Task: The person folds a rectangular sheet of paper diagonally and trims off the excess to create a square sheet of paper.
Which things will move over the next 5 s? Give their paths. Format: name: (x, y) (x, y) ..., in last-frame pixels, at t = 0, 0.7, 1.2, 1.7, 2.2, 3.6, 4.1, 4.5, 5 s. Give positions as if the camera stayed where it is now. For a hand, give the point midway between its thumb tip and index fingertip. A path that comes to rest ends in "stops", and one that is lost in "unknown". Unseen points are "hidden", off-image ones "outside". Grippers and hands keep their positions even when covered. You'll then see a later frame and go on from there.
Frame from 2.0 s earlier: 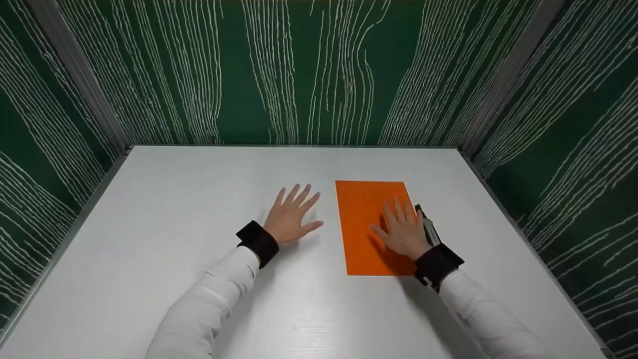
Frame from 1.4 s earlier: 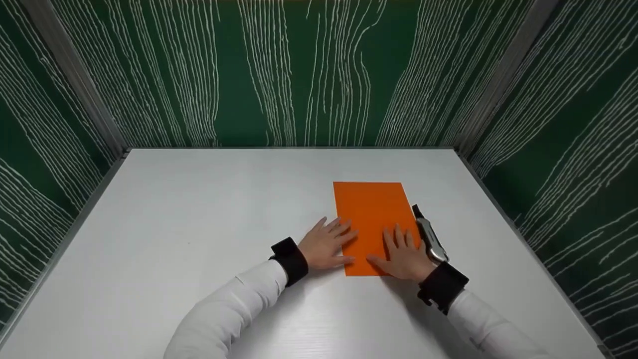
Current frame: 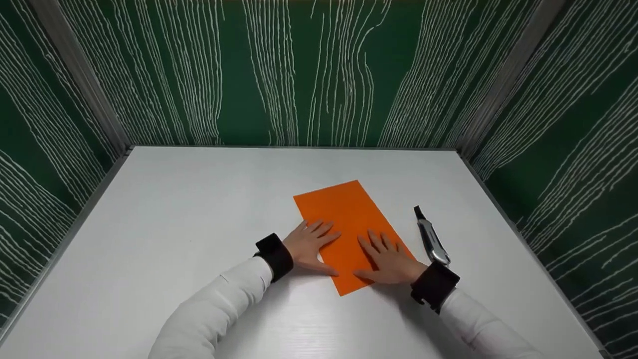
orange sheet of paper: (351, 232) (321, 239) (315, 239) (315, 239) (315, 239) (314, 240) (309, 228) stops
left hand: (351, 251) (329, 250) (325, 253) unknown
right hand: (369, 252) (350, 259) unknown

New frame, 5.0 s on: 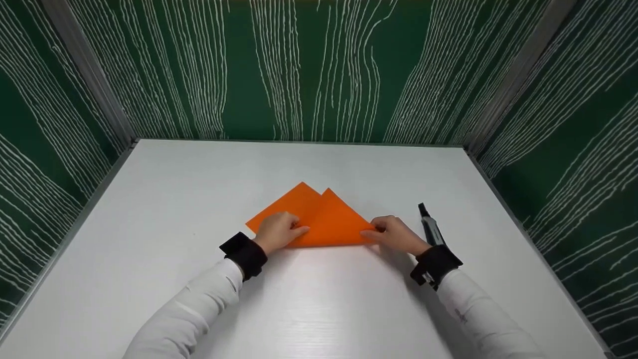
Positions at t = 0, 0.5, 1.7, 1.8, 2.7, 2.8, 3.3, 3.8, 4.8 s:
left hand: (312, 230) (315, 223) (329, 224) (329, 224) (330, 223) (330, 224) (331, 224) (331, 224) (335, 238)
right hand: (383, 234) (377, 228) (349, 233) (345, 237) stops

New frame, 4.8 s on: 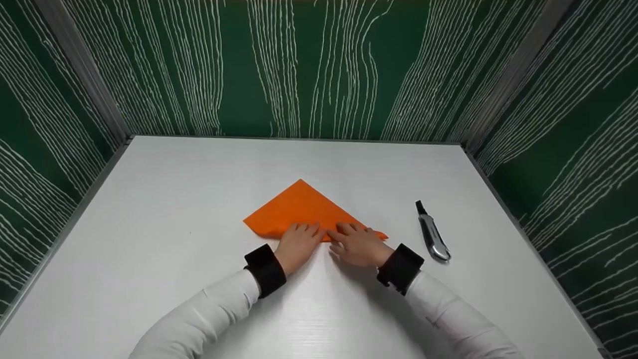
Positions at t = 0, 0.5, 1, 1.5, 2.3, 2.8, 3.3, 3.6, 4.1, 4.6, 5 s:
left hand: (332, 235) (334, 245) stops
right hand: (342, 237) (342, 238) (343, 240) (342, 248) (361, 250) (377, 251) (394, 252) (400, 252) (400, 252) (385, 244) (345, 250)

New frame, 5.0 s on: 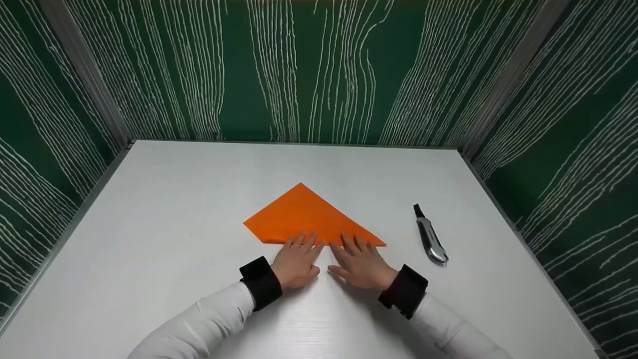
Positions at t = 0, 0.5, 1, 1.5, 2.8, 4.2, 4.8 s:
left hand: (333, 252) (334, 253) (330, 254) (307, 254) (282, 256) (322, 250) (318, 235)

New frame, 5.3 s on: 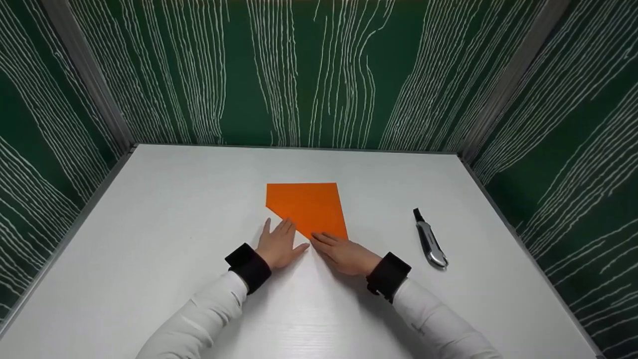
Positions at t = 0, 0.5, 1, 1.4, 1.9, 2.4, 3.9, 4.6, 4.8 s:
left hand: (314, 233) (313, 223) (305, 218) (293, 210) (289, 208) (310, 218) stops
right hand: (331, 245) (331, 244) (333, 245) (333, 245) (333, 245) (333, 245) (362, 268) (372, 278) (371, 274)

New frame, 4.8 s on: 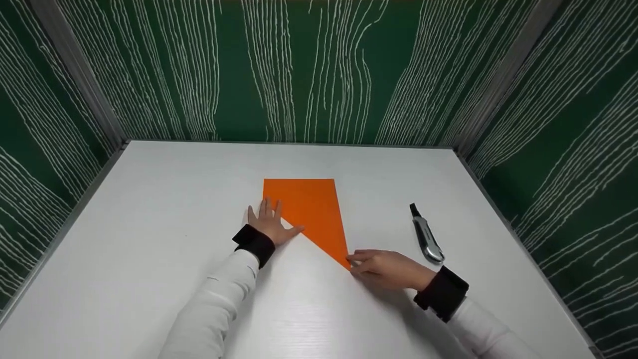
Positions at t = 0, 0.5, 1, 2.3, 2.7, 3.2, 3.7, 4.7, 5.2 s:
left hand: (303, 212) (304, 212) (304, 212) (281, 202) (278, 196) (279, 195) (282, 194) stops
right hand: (368, 270) (342, 233) (331, 229) unknown

